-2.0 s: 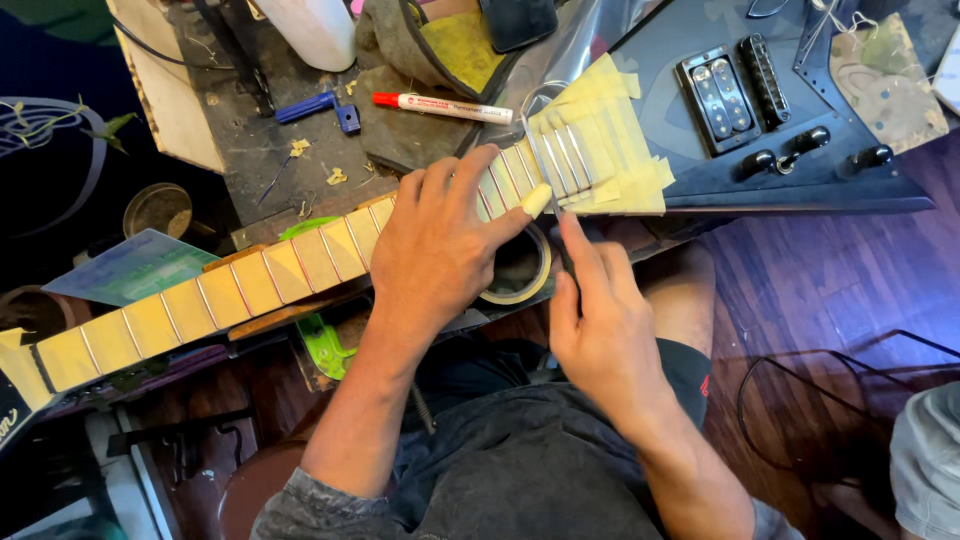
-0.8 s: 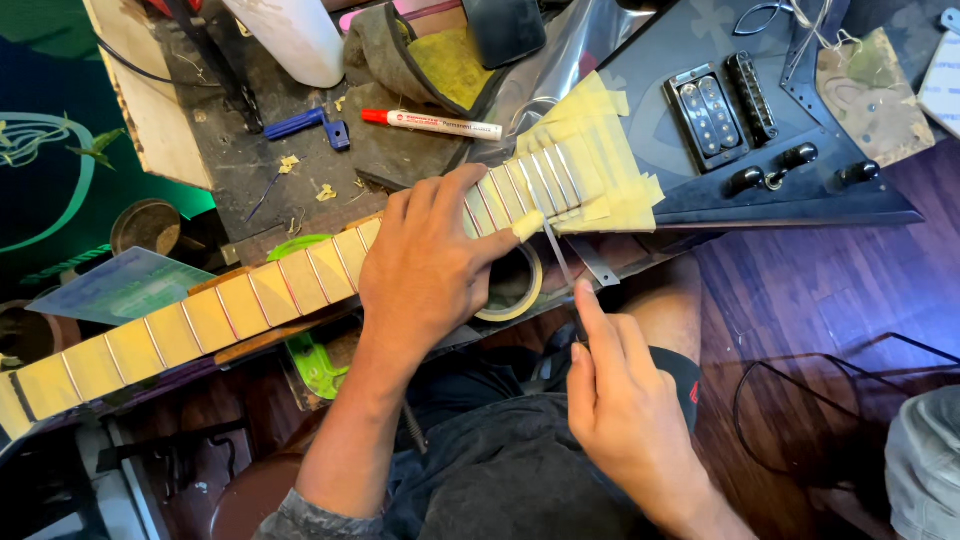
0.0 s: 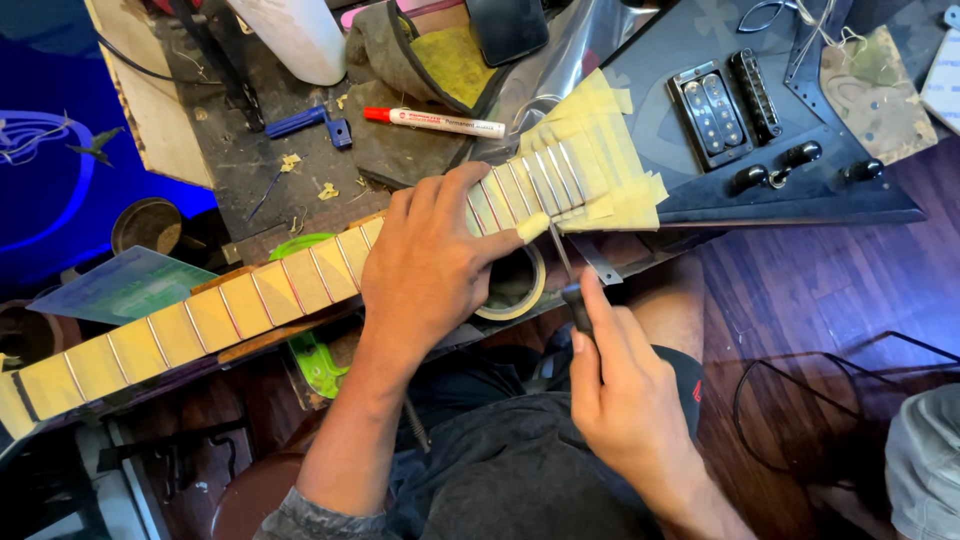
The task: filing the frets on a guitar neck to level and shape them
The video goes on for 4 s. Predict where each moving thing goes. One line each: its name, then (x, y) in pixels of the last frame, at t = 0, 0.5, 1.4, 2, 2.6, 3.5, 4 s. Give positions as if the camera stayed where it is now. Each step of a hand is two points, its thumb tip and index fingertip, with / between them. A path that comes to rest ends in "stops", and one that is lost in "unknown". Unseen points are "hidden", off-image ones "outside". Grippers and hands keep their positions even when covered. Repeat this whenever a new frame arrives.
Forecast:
fret file with black and blue handle: (569, 273) (564, 274) (575, 296) (549, 228) (569, 298) (555, 256) (546, 216)
left hand: (482, 257)/(516, 246) (485, 258)/(516, 246) (485, 248)/(514, 235) (484, 241)/(509, 216) (484, 255)/(510, 246) (482, 245)/(517, 222) (492, 240)/(517, 210)
right hand: (581, 339)/(590, 273) (575, 340)/(584, 276) (587, 361)/(595, 301) (560, 292)/(572, 225) (586, 363)/(589, 304) (565, 314)/(575, 251) (543, 276)/(560, 206)

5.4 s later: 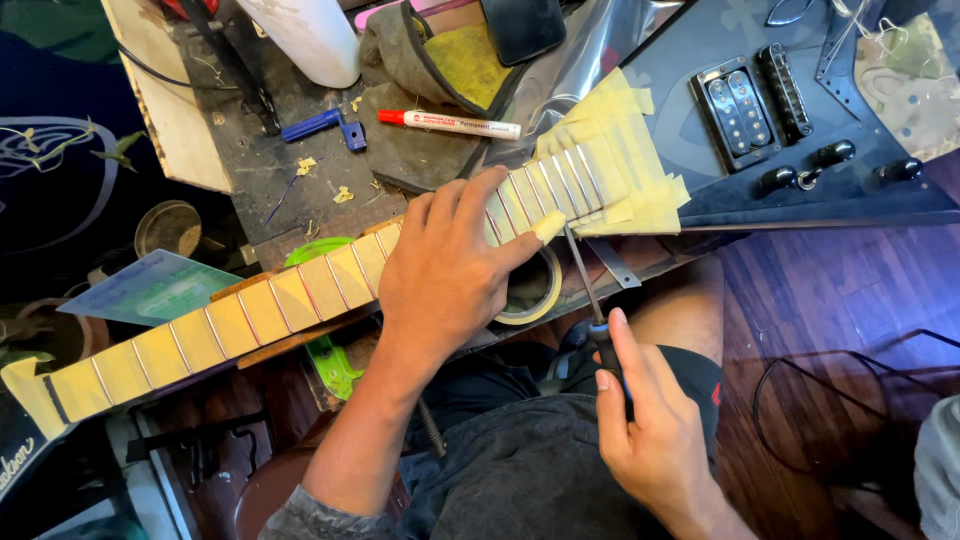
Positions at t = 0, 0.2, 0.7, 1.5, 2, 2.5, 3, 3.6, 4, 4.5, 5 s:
fret file with black and blue handle: (593, 305) (578, 262) (563, 226) (587, 284) (589, 288) (584, 276) (582, 274) (595, 306) (663, 251) (635, 315) (594, 304)
left hand: (503, 258)/(532, 239) (504, 255)/(524, 233) (510, 241)/(534, 220) (504, 245)/(536, 222) (504, 255)/(530, 235) (503, 252)/(529, 236) (504, 255)/(536, 231) (501, 259)/(537, 244) (523, 242)/(514, 215) (532, 263)/(525, 254) (498, 253)/(529, 247)
right hand: (607, 374)/(619, 316) (590, 325)/(600, 259) (566, 292)/(578, 224) (601, 348)/(608, 285) (601, 350)/(611, 289) (589, 343)/(603, 276) (586, 339)/(600, 272) (601, 373)/(616, 307) (668, 328)/(693, 255) (650, 388)/(662, 322) (607, 368)/(608, 311)

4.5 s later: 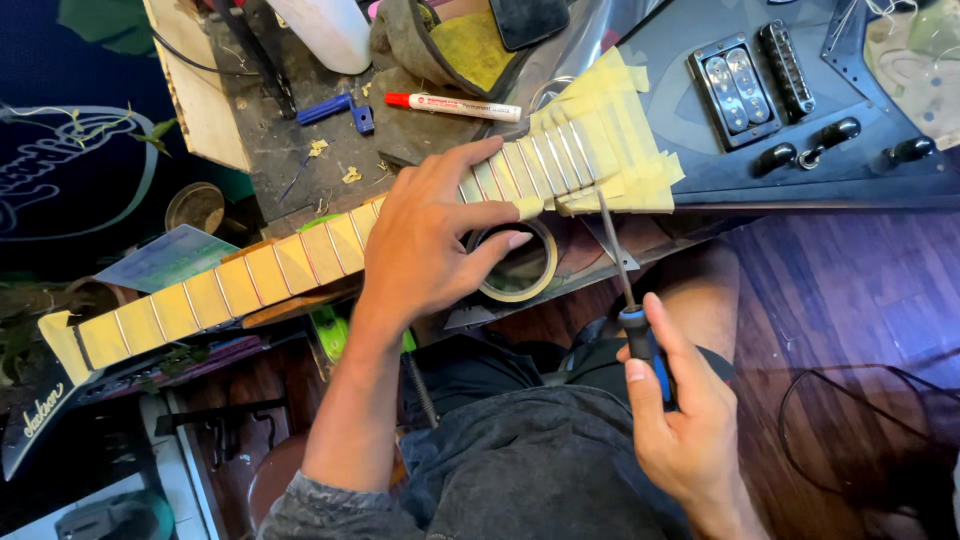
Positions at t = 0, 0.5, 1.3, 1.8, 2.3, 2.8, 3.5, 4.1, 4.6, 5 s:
fret file with black and blue handle: (627, 293) (583, 278) (554, 199) (562, 226) (558, 200) (571, 237) (641, 235) (614, 258) (585, 270) (571, 244)
left hand: (522, 235)/(516, 227) (493, 228)/(522, 222) (502, 224)/(517, 202) (501, 215)/(513, 193) (506, 218)/(510, 202) (505, 212)/(512, 194) (527, 213)/(525, 175) (549, 215)/(514, 157) (494, 238)/(504, 215) (493, 233)/(525, 209)
right hand: (640, 366)/(654, 301) (596, 342)/(597, 286) (564, 264)/(567, 195) (570, 311)/(562, 234) (559, 272)/(570, 202) (581, 301)/(581, 238) (651, 304)/(664, 239) (640, 323)/(641, 259) (619, 322)/(603, 270) (593, 289)/(579, 241)

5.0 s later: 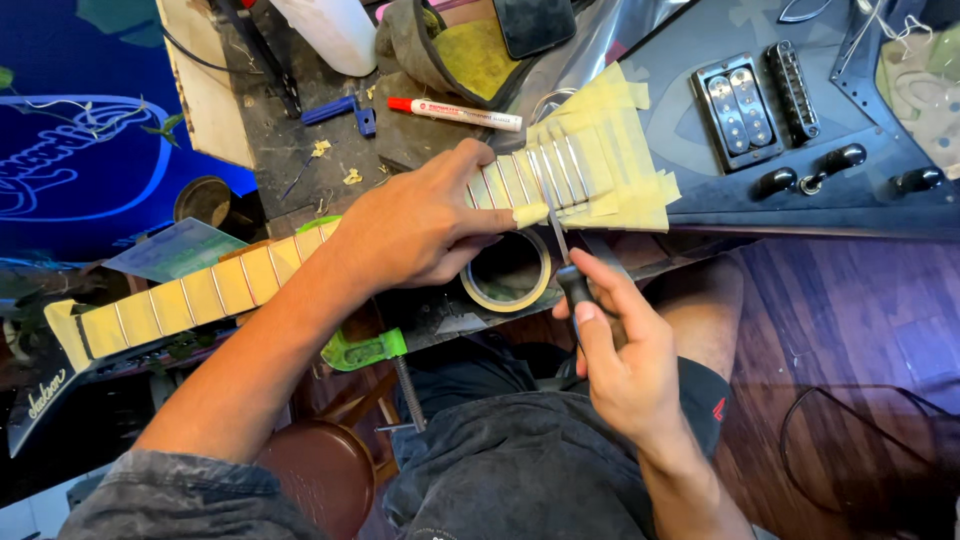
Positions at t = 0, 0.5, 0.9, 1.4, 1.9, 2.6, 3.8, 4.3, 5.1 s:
fret file with black and blue handle: (566, 258) (573, 290) (583, 283) (574, 268) (582, 270) (571, 272) (570, 266) (571, 280) (573, 277)
left hand: (488, 244)/(521, 221) (479, 242)/(512, 221) (486, 242)/(514, 220) (486, 242)/(512, 220) (484, 244)/(511, 220) (486, 239)/(513, 224) (489, 238)/(505, 211) (484, 245)/(508, 227) (489, 236)/(506, 215)
right hand: (585, 305)/(574, 255) (591, 350)/(587, 299) (609, 340)/(603, 287) (600, 323)/(594, 268) (610, 321)/(597, 271) (595, 328)/(590, 275) (588, 322)/(579, 268) (594, 333)/(585, 281) (597, 335)/(587, 283)

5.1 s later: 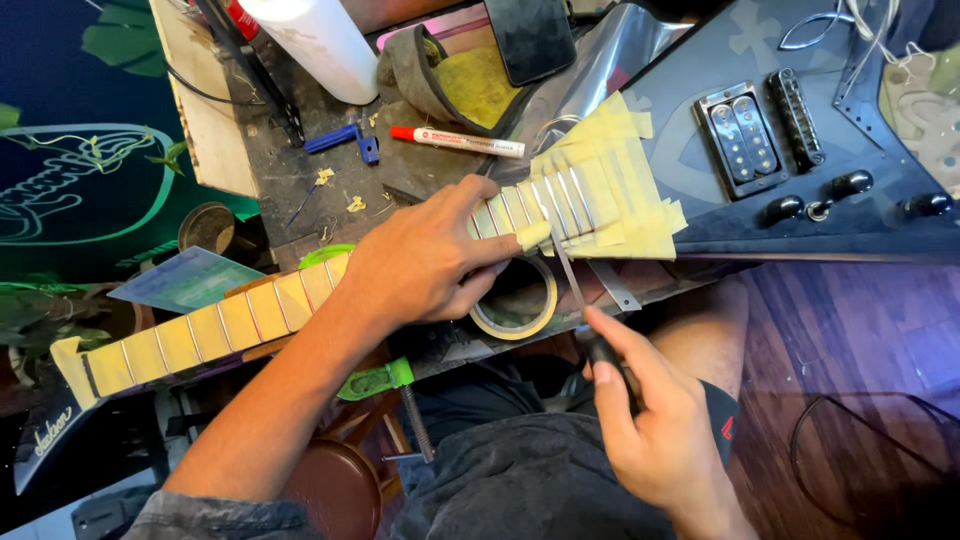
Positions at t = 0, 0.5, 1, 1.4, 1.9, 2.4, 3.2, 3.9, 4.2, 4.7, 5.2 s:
fret file with black and blue handle: (581, 309) (582, 323) (579, 318) (581, 319) (581, 322) (578, 311) (577, 413) (615, 400) (628, 380) (592, 316) (589, 290)
left hand: (495, 267)/(511, 246) (485, 279)/(517, 257) (486, 280)/(513, 260) (493, 274)/(513, 256) (490, 277)/(517, 258) (491, 276)/(517, 255) (498, 257)/(519, 223) (526, 338)/(521, 350) (509, 344)/(502, 351) (503, 267)/(525, 255) (489, 257)/(530, 244)
right hand: (606, 367)/(594, 314) (610, 385)/(595, 330) (600, 380)/(589, 331) (608, 378)/(593, 326) (603, 384)/(595, 333) (595, 371)/(588, 319) (611, 463)/(588, 417) (642, 457)/(630, 408) (653, 447)/(643, 390) (604, 387)/(606, 327) (594, 353)/(591, 298)

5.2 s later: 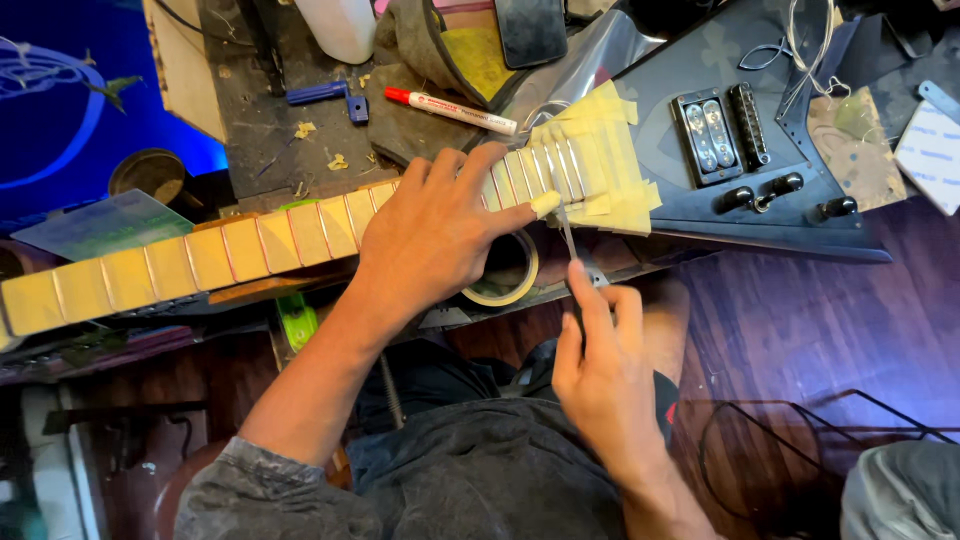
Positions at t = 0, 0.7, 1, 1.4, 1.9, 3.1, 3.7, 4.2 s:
fret file with black and blue handle: (573, 258) (584, 285) (583, 279) (574, 278) (580, 281) (581, 283) (575, 261) (556, 208)
right hand: (572, 319)/(576, 265) (594, 340)/(597, 295) (590, 329)/(595, 282) (579, 325)/(585, 279) (585, 332)/(593, 281) (588, 341)/(594, 294) (577, 339)/(587, 284) (557, 280)/(559, 219)

